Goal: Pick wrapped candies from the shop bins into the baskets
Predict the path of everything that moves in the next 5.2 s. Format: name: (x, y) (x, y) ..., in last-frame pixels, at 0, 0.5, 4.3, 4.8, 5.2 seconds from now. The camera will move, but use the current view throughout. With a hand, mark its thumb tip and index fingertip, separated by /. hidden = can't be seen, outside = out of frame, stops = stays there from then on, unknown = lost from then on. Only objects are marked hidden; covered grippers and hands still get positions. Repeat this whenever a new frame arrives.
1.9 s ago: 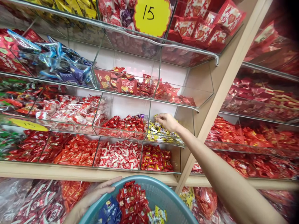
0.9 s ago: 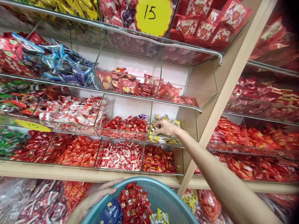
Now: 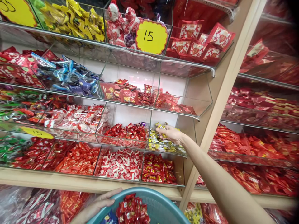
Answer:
handful of yellow-and-white wrapped candies: (162, 129) (160, 135) (159, 134) (167, 130) (166, 129)
right hand: (156, 131)/(160, 132) (153, 146)/(151, 141) (155, 138)/(154, 132) (164, 124)/(165, 124) (164, 125)/(164, 124)

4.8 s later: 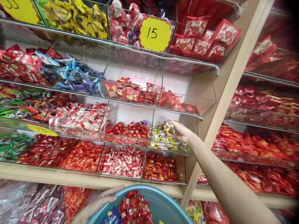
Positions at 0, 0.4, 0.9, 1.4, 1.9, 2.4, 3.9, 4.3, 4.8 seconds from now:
teal plastic basket of candies: (141, 208) (141, 207) (141, 212) (141, 214) (141, 215) hidden outside outside outside
handful of yellow-and-white wrapped candies: (169, 128) (168, 128) (167, 131) (164, 132) (159, 134) (167, 127) (161, 222) (161, 221) (163, 219)
right hand: (167, 122)/(167, 123) (166, 123)/(167, 123) (157, 132)/(160, 126) (158, 136)/(159, 127) (157, 138)/(156, 132) (163, 133)/(165, 127) outside/(158, 212) outside/(159, 210) outside/(159, 207)

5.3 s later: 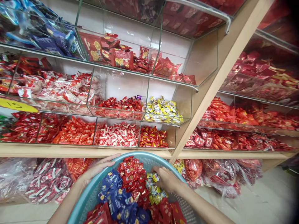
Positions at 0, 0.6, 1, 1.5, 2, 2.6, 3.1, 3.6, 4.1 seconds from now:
teal plastic basket of candies: (134, 194) (133, 186) (132, 197) (131, 198) (132, 200) (135, 204) (135, 204) (135, 208) (134, 208)
handful of yellow-and-white wrapped candies: (156, 177) (151, 171) (151, 169) (153, 172) (151, 173) (156, 176) (158, 177) (160, 185) (161, 188)
right hand: (159, 184)/(153, 173) (156, 176)/(150, 166) (150, 175)/(149, 168) (154, 176)/(153, 167) (155, 178)/(151, 170) (158, 182)/(154, 173) (160, 183)/(155, 174) (162, 190)/(158, 182) (166, 193)/(161, 183)

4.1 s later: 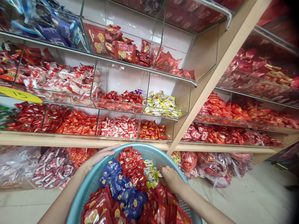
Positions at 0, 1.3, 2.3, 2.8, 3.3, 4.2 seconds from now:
handful of yellow-and-white wrapped candies: (158, 174) (156, 171) (153, 170) (150, 174) stops
right hand: (163, 177)/(158, 170) (158, 174)/(160, 167) (154, 167)/(157, 165) (150, 176)/(151, 179) (154, 172)/(152, 168) (157, 182)/(154, 181)

